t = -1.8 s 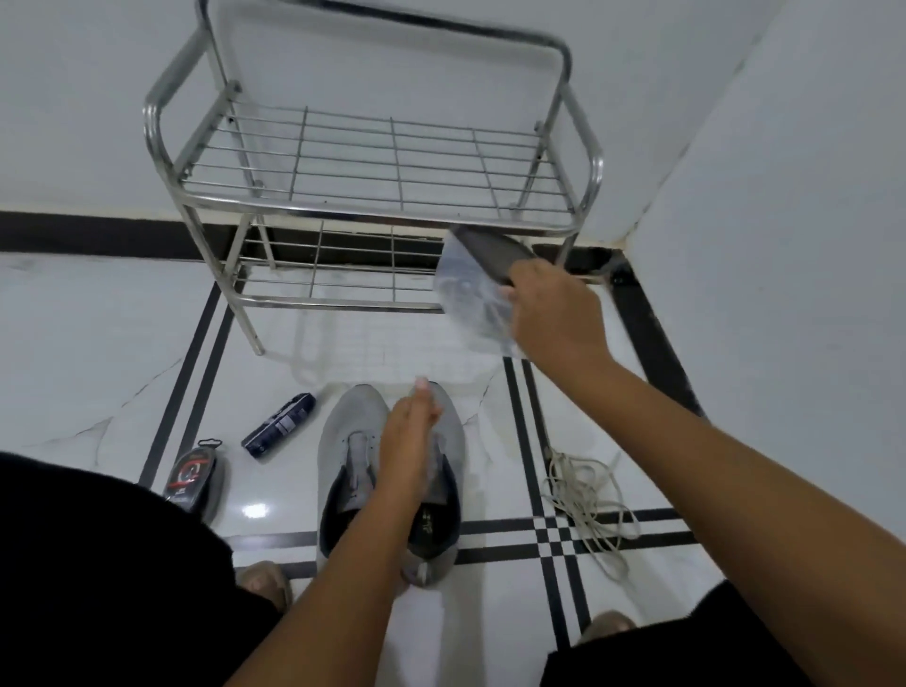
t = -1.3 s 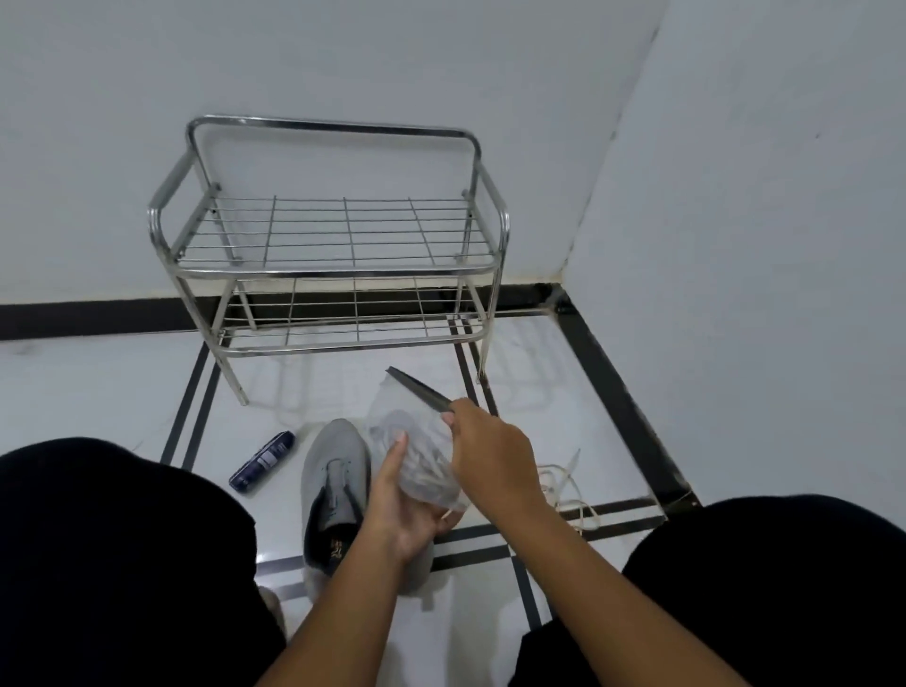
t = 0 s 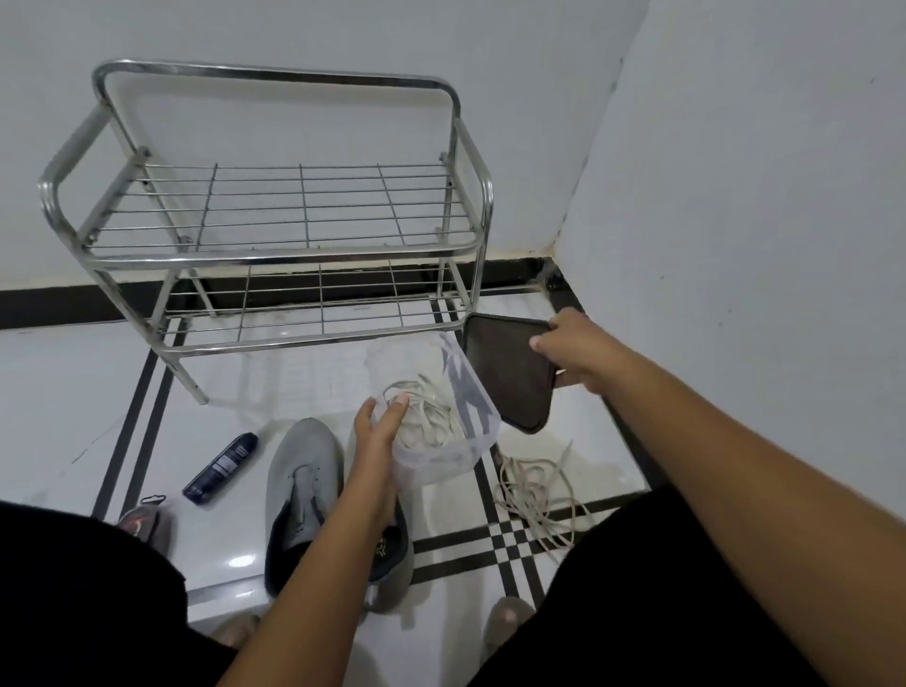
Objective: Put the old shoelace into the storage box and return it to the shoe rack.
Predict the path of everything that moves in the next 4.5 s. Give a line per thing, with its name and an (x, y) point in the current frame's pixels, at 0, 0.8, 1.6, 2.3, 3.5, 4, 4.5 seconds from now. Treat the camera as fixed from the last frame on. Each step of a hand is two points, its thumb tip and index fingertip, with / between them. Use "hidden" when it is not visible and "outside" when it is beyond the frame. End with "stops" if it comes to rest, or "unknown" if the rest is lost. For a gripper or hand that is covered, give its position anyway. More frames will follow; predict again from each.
clear plastic storage box: (432, 408) (455, 451) (482, 454) (418, 419) (458, 446) (497, 448) (504, 480)
dark brown box lid: (510, 368) (573, 494) (516, 482) stops
bundle of old white shoelace: (538, 496) (538, 496) (538, 496) (538, 496) (569, 491) (555, 499) (491, 483)
white shoelace: (422, 414) (462, 438) (474, 492) (501, 469) stops
white shoelace: (422, 414) (462, 438) (474, 492) (501, 469) stops
left hand: (401, 395)/(377, 394) (434, 455)/(421, 433) (481, 468)/(445, 433) (409, 448)/(403, 421) (447, 465)/(428, 439) (509, 460)/(465, 412) (502, 486)/(451, 443)
right hand: (533, 345)/(534, 340) (603, 534)/(613, 544) (459, 485)/(454, 479) (474, 501)/(482, 483) (554, 527)/(578, 471) (552, 509)/(543, 504) (505, 470)/(493, 446)

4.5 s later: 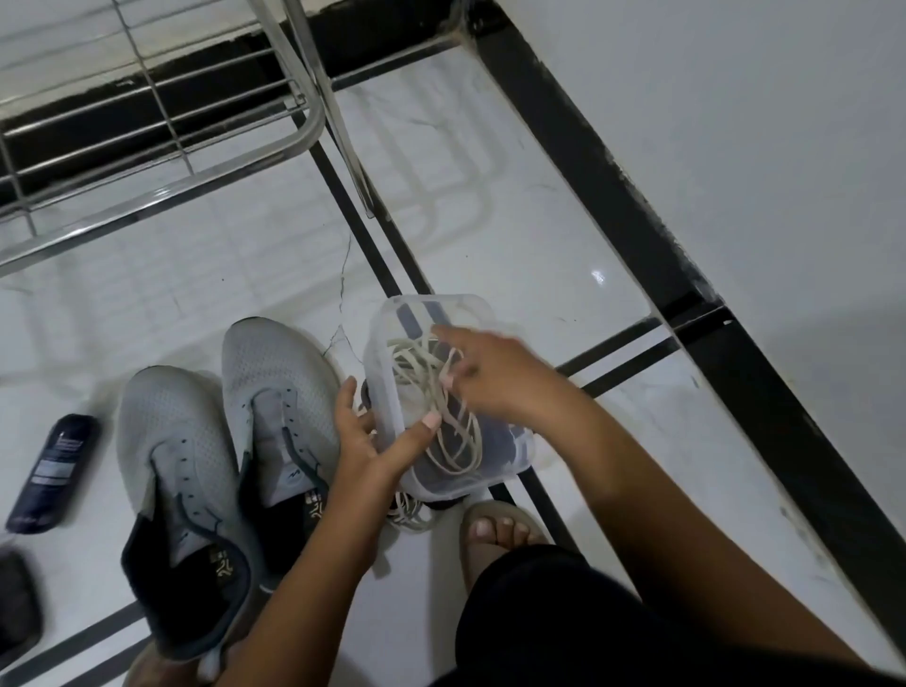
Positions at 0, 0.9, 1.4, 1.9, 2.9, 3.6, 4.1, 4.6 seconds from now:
clear plastic storage box: (450, 397) (384, 365) (483, 360) (512, 367) (505, 366) (499, 369) (522, 419) (521, 431)
dark brown box lid: (467, 446) (543, 339) (546, 350) (525, 362) (517, 360) (512, 366) (537, 417) (535, 429)
bundle of old white shoelace: (436, 397) (386, 372) hidden hidden hidden hidden hidden hidden
left hand: (446, 417)/(356, 359) (373, 394)/(320, 357) (480, 343)/(470, 338) (488, 394)/(489, 362) (475, 398)/(476, 368) (505, 434)/(473, 382) (459, 312)/(473, 338) (469, 335)/(479, 354)
right hand: (451, 375)/(428, 338) (594, 349)/(581, 353) (614, 352)/(607, 344) (593, 361)/(594, 348) (573, 366)/(583, 347) (570, 345)/(565, 383) (535, 274)/(525, 317) (510, 283)/(528, 341)

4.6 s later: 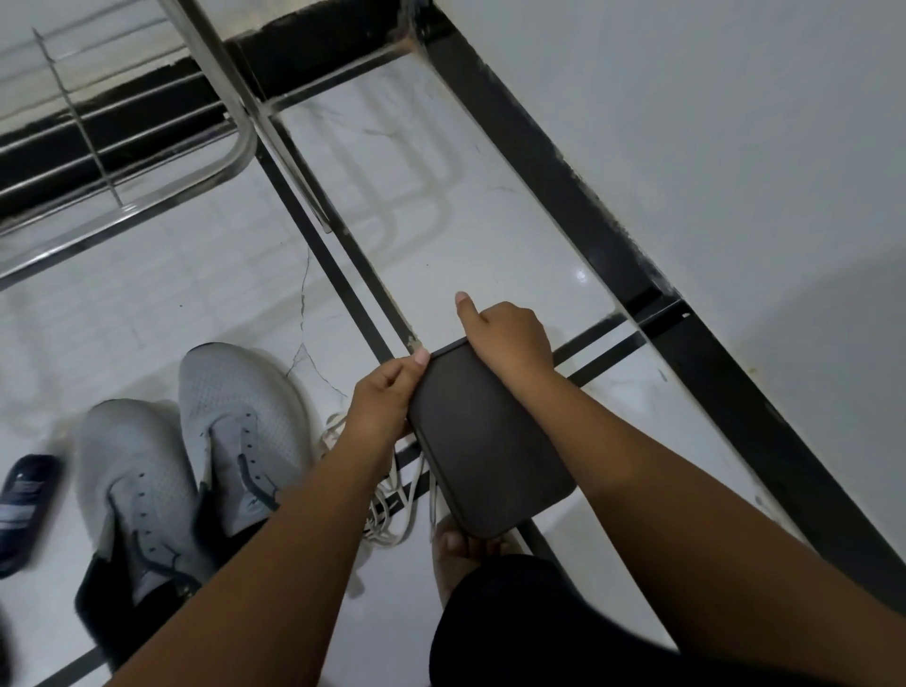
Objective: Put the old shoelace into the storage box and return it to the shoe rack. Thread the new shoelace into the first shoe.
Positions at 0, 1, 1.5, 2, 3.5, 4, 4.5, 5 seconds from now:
clear plastic storage box: (487, 439) (470, 433) (408, 414) (278, 374) (50, 117) stops
dark brown box lid: (490, 439) (474, 431) (392, 391) (203, 298) outside stops
white shoelace: (385, 503) (385, 503) (385, 503) (385, 503) (385, 503) (385, 503) (396, 449) outside
left hand: (424, 347)/(438, 364) (516, 503)/(455, 458) unknown
right hand: (465, 290)/(487, 347) (521, 387)/(536, 409) unknown

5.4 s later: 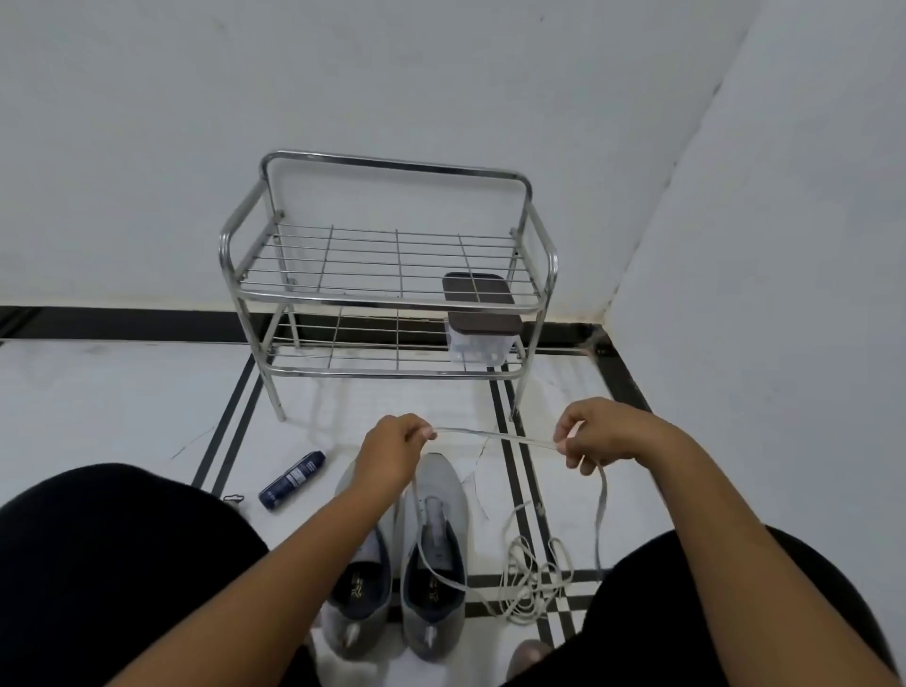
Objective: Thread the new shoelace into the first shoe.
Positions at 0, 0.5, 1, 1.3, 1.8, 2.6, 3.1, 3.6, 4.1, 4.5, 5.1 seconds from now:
white shoelace: (488, 436) (484, 420) (515, 398) (452, 468) (458, 485) (480, 511) (503, 504) (503, 485) (491, 506) (477, 541) (473, 550)
grey sneaker: (360, 564) (360, 564) (360, 564) (360, 564) (360, 564) (361, 546) (366, 552) (371, 633) (376, 649) stops
grey sneaker: (433, 557) (433, 557) (433, 557) (433, 557) (433, 557) (430, 546) (434, 551) (454, 613) stops
left hand: (426, 426)/(432, 437) (477, 406)/(487, 401) (441, 419)/(459, 427) (453, 437)/(446, 409) (430, 438)/(420, 405) (373, 607)/(376, 601) (353, 604)/(355, 586) (330, 621)/(327, 616) (351, 584)/(350, 598) (344, 592)/(348, 610) (352, 590)/(357, 608)
right hand: (561, 447)/(559, 445) (495, 398)/(484, 380) (590, 380)/(582, 375) (480, 437)/(464, 417) (458, 447)/(458, 449) (474, 548)/(474, 547) (468, 584)/(468, 580) (482, 510)/(474, 514) (375, 565)/(373, 571) (376, 573)/(376, 591) (373, 579)/(375, 594)

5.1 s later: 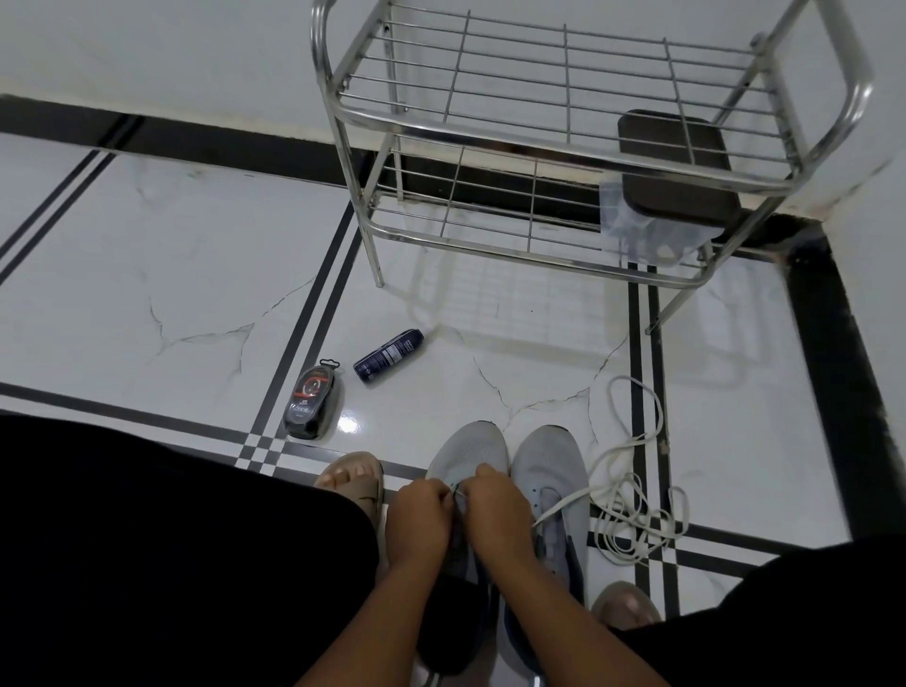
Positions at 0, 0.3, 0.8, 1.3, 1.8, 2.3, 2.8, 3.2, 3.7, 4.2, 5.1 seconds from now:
white shoelace: (583, 484) (579, 487) (579, 495) (460, 493) (495, 495) (459, 498) (453, 493) (447, 493) (470, 498) (469, 494) (567, 422)
left hand: (445, 493)/(449, 514) (448, 488)/(449, 508) (445, 479)/(451, 481) (295, 424)/(297, 417) (451, 495)/(439, 495) (402, 428)/(395, 433) (375, 472)/(376, 466) (350, 471)/(342, 471) (462, 497)/(446, 495) (441, 509)/(443, 500) (547, 409)/(551, 434)
right hand: (468, 487)/(467, 499) (466, 486)/(464, 499) (459, 540)/(480, 541) (509, 533)/(495, 527) (515, 546)/(507, 546) (513, 547)/(506, 546) (516, 542)/(509, 540) (514, 545)/(509, 544) (488, 499)/(482, 478) (499, 502)/(497, 493) (609, 413)/(612, 420)

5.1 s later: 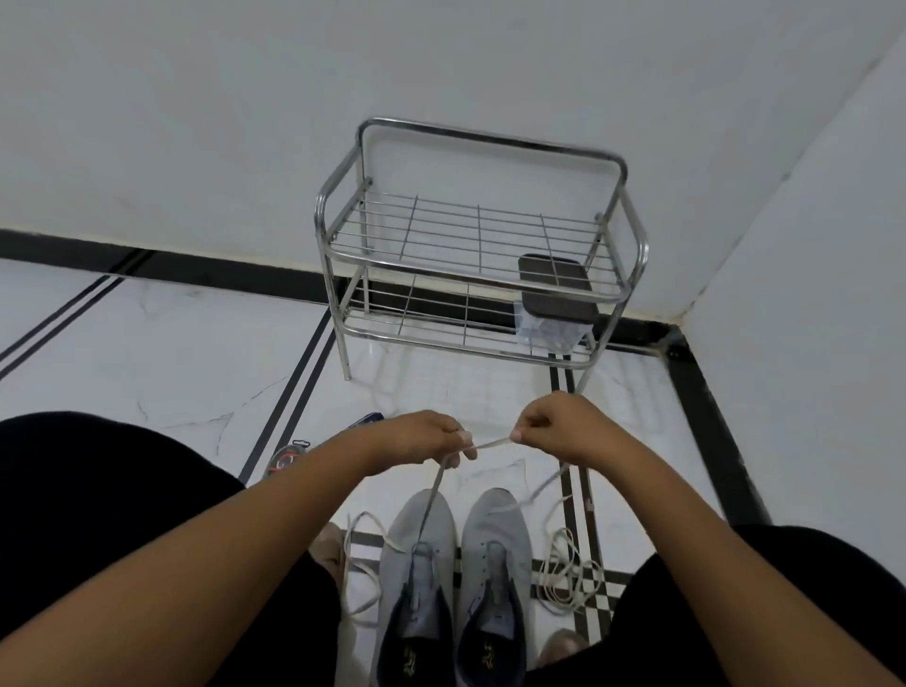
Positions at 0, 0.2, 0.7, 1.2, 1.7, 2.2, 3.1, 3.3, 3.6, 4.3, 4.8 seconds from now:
white shoelace: (484, 445) (484, 422) (446, 446) (459, 436) (381, 510) (382, 517) (379, 514) (378, 514) (376, 516) (374, 519) (368, 525)
left hand: (469, 434)/(475, 455) (437, 419)/(430, 436) (363, 425)/(352, 433) (454, 433)/(454, 443) (407, 541)/(414, 549) (413, 546)/(417, 552) (420, 547)/(425, 548) (415, 545)/(425, 548) (419, 549)/(423, 550) (419, 548)/(416, 549) (420, 554)/(429, 553)
right hand: (511, 435)/(515, 442) (560, 421)/(562, 435) (570, 430)/(550, 425) (481, 436)/(474, 433) (422, 540)/(435, 571) (431, 552)/(431, 564) (425, 559)/(422, 579) (429, 563)/(425, 574) (436, 568)/(426, 562) (437, 562)/(431, 554) (443, 570)/(434, 558)

